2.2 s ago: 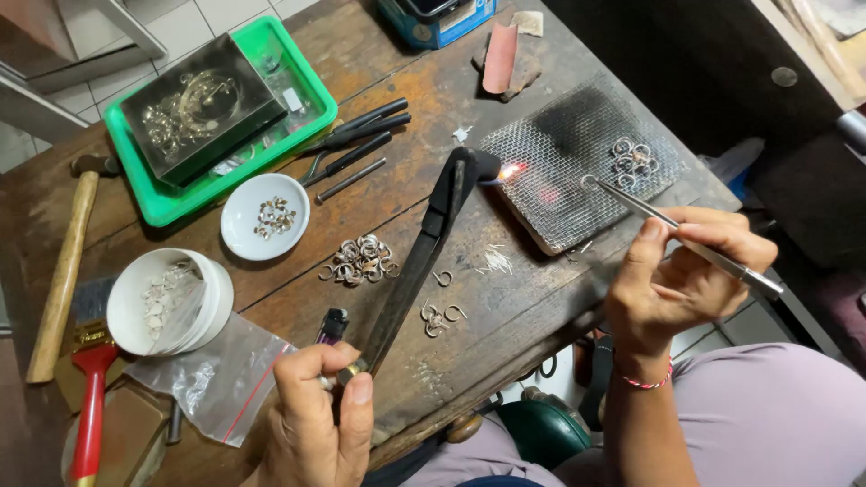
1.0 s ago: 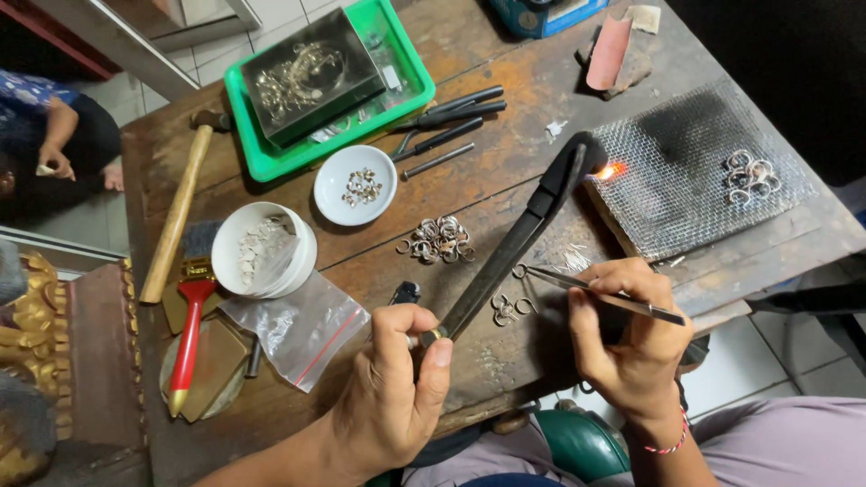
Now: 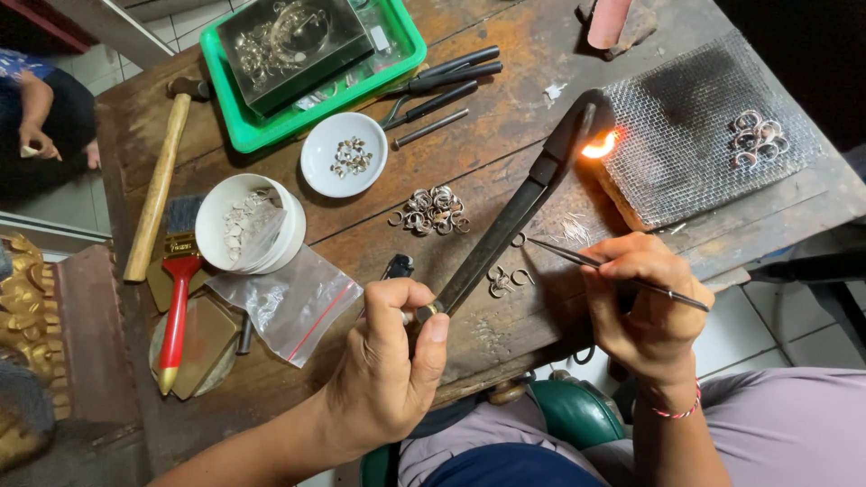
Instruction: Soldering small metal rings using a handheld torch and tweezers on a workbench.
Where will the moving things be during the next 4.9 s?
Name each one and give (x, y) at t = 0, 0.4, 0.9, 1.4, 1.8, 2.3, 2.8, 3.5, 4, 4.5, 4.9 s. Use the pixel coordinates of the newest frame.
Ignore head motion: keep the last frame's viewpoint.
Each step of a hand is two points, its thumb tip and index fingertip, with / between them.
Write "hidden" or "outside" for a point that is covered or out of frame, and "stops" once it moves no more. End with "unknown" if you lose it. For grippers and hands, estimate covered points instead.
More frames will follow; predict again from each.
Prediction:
black handheld gas torch: (514, 214) (515, 215) (515, 221) (510, 225) (521, 229) (520, 224) (506, 230) (532, 254) (533, 224) (526, 248) (522, 246)
steel tweezers: (620, 273) (621, 280) (638, 287) (631, 281) (628, 277) (629, 270) (797, 254) (816, 233) (819, 231) (798, 222) (784, 211)
small silver ring: (518, 239) (530, 251) (535, 253) (529, 254) (528, 252) (533, 246) (647, 184) (656, 171) (647, 165) stops
left hand: (436, 329)/(423, 300) (436, 329)/(422, 301) (436, 333)/(421, 300) (434, 333)/(423, 304) (443, 334)/(431, 307) (443, 331)/(428, 304) (437, 335)/(422, 301) (458, 349)/(443, 312) (467, 329)/(451, 303) (450, 343)/(434, 314) (451, 344)/(434, 313)
right hand: (589, 272)/(609, 274) (591, 280)/(616, 282) (608, 286)/(637, 288) (604, 284)/(626, 283) (604, 285)/(622, 280) (602, 273)/(624, 273) (747, 231)/(807, 254) (783, 222)/(828, 236) (792, 215)/(833, 221) (766, 208)/(800, 212) (754, 194)/(784, 208)

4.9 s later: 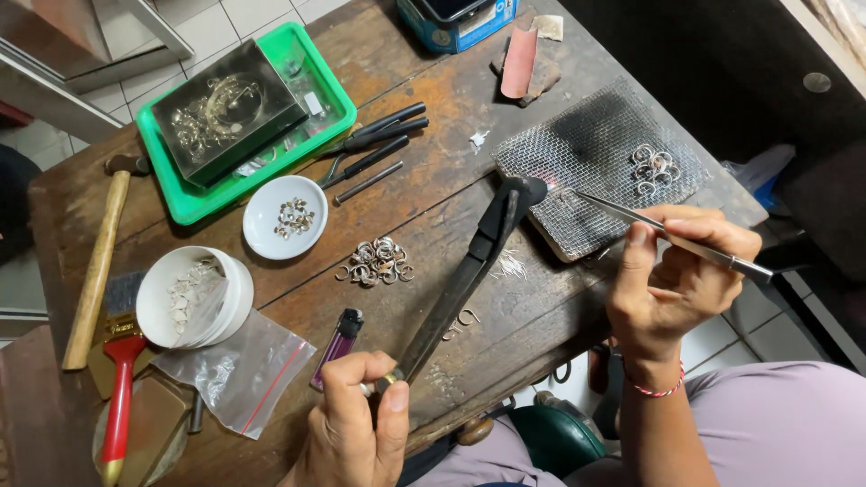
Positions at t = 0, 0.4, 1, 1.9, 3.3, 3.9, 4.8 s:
black handheld gas torch: (457, 287) (461, 283) (476, 292) (469, 295) (476, 297) (471, 296) (483, 292)
steel tweezers: (671, 234) (693, 234) (680, 242) (678, 240) (684, 246) stops
left hand: (397, 392)/(380, 362) (400, 392)/(383, 361) (407, 393)/(385, 365) (396, 395)/(378, 378) (409, 391)/(390, 376) (404, 397)/(375, 383) (414, 390)/(393, 376)
right hand: (646, 222)/(671, 232) (667, 226)/(705, 230) (657, 233)/(685, 240) stops

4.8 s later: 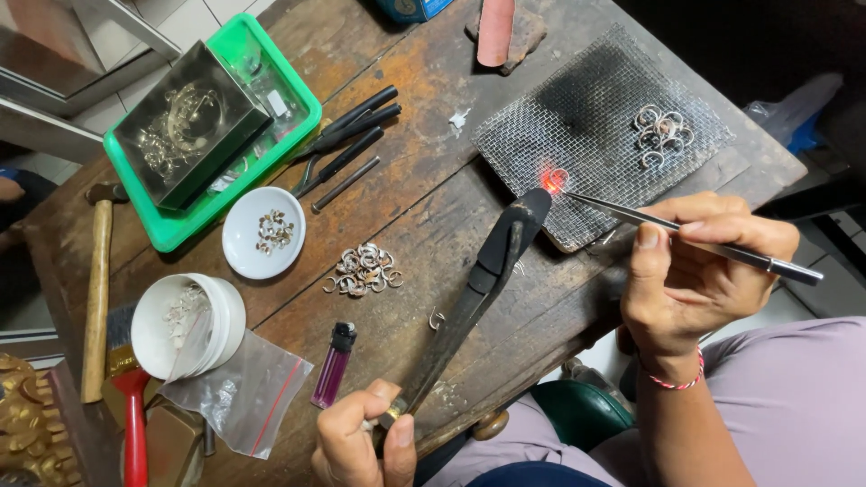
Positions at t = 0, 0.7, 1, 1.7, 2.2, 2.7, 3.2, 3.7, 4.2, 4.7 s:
black handheld gas torch: (470, 300) (467, 296) (427, 297) (470, 298) (469, 299) (469, 309) (466, 303) (474, 311) (472, 310) (424, 318)
left hand: (400, 419)/(379, 403) (400, 416)/(380, 400) (374, 424)/(347, 413) (400, 415)/(378, 400) (402, 417)/(380, 402) (400, 423)/(374, 407) (399, 421)/(374, 404) (402, 426)/(374, 411) (401, 424)/(376, 408) (382, 437)/(356, 446)

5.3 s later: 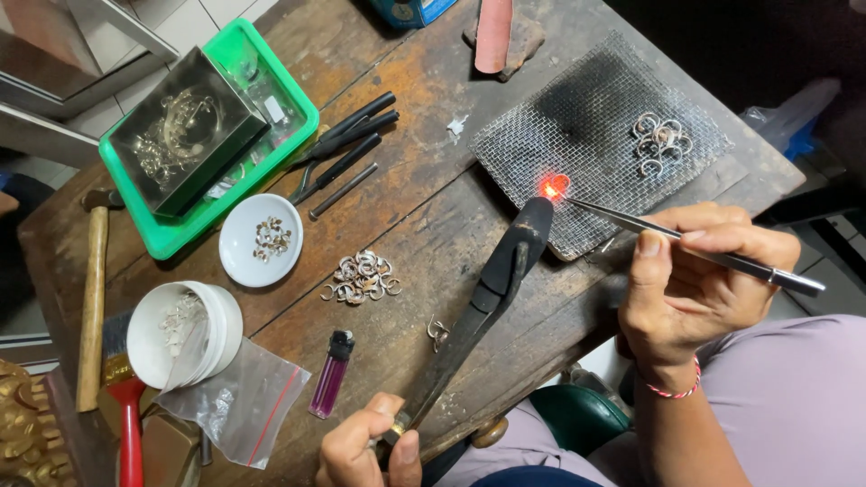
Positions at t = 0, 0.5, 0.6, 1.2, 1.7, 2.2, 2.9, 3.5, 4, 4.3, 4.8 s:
black handheld gas torch: (474, 317) (475, 314) (473, 314) (415, 298) (397, 309) (403, 306) (404, 306) (431, 304) (436, 331) (451, 324) (451, 293)
steel tweezers: (694, 245) (696, 243) (698, 246) (579, 322) (678, 263) (664, 231) (817, 145) (751, 123) (726, 216) (736, 261) (569, 356)
small silver ring: (559, 185) (559, 185) (559, 185) (559, 185) (559, 185) (553, 188) (664, 119) (618, 119) stops
left hand: (403, 433)/(376, 419) (403, 429)/(380, 415) (405, 430)/(379, 416) (360, 455)/(332, 423) (337, 457)/(317, 437) (349, 454)/(329, 432) (369, 427)/(355, 438) (383, 425)/(365, 391) (378, 451)/(371, 420) (390, 450)/(372, 414) (373, 433)/(354, 394)
right hand: (661, 227)/(695, 243) (662, 228)/(697, 243) (661, 228)/(698, 246) (546, 318)/(570, 329) (652, 242)/(684, 268) (629, 214)/(660, 221) (776, 132)/(787, 141) (792, 139)/(761, 148) (755, 234)/(723, 242) (740, 272)/(783, 259) (542, 349)/(579, 352)

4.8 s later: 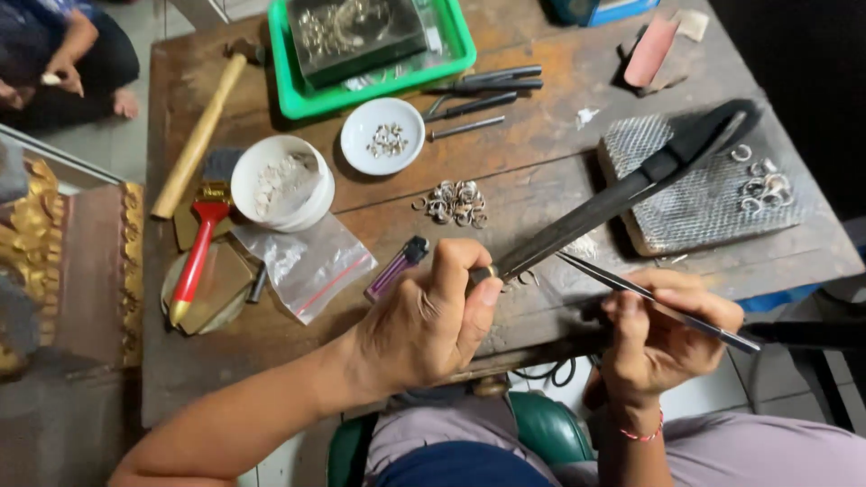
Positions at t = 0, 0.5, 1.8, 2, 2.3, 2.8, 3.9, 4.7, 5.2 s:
black handheld gas torch: (616, 199) (589, 212) (577, 243) (565, 238) (562, 240) (565, 253) (566, 265) (556, 266) (554, 256)
steel tweezers: (659, 302) (624, 306) (725, 266) (699, 258) (668, 280) (815, 255) (808, 250) (806, 260) (799, 262)
small silver ring: hidden hidden (697, 185) (685, 180) (684, 182) (681, 185) (681, 185) (679, 193) (673, 192)
left hand: (490, 292)/(479, 259) (472, 306)/(465, 275) (471, 324)/(464, 289) (468, 320)/(462, 288) (468, 321)/(460, 292) (474, 321)/(462, 294) (470, 329)/(458, 306) (469, 325)/(449, 308) (465, 318)/(447, 305)
right hand: (636, 290)/(670, 301) (593, 294)/(626, 299) (721, 263)/(699, 262) (706, 271)/(676, 249) (666, 278)/(645, 264) (789, 234)/(821, 249) (779, 231)/(813, 247) (782, 246)/(817, 261) (771, 246)/(803, 260)

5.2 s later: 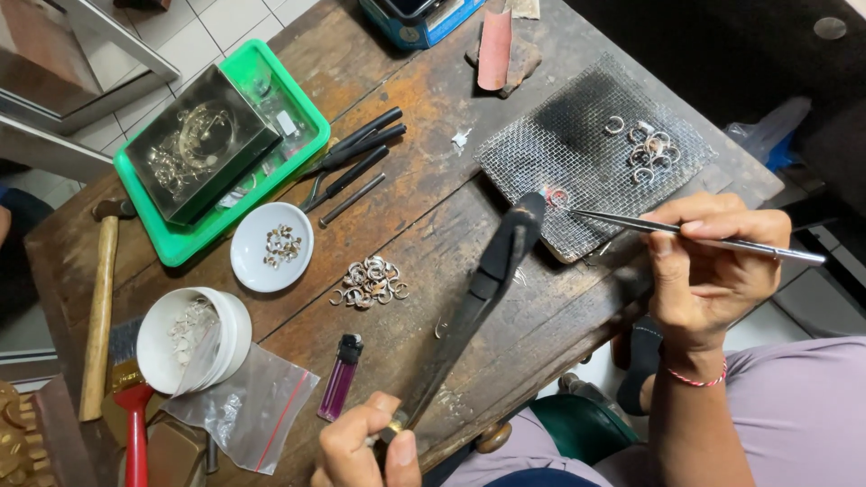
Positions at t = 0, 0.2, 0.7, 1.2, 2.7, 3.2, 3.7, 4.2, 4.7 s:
black handheld gas torch: (468, 314) (415, 312) (486, 330) (468, 324) (485, 314) (479, 313) (479, 315) (487, 314) (460, 315)
steel tweezers: (697, 235) (706, 240) (688, 247) stops
left hand: (395, 432)/(380, 415) (369, 449)/(347, 442) (406, 440)/(388, 423) (392, 448)/(373, 433) (412, 426)/(396, 413) (407, 432)/(391, 415) (409, 433)/(391, 415) (413, 431)/(399, 415) (397, 438)/(372, 421)
right hand: (665, 227)/(700, 231) (673, 230)/(713, 237) (659, 236)/(698, 246) (655, 236)/(691, 247) stops

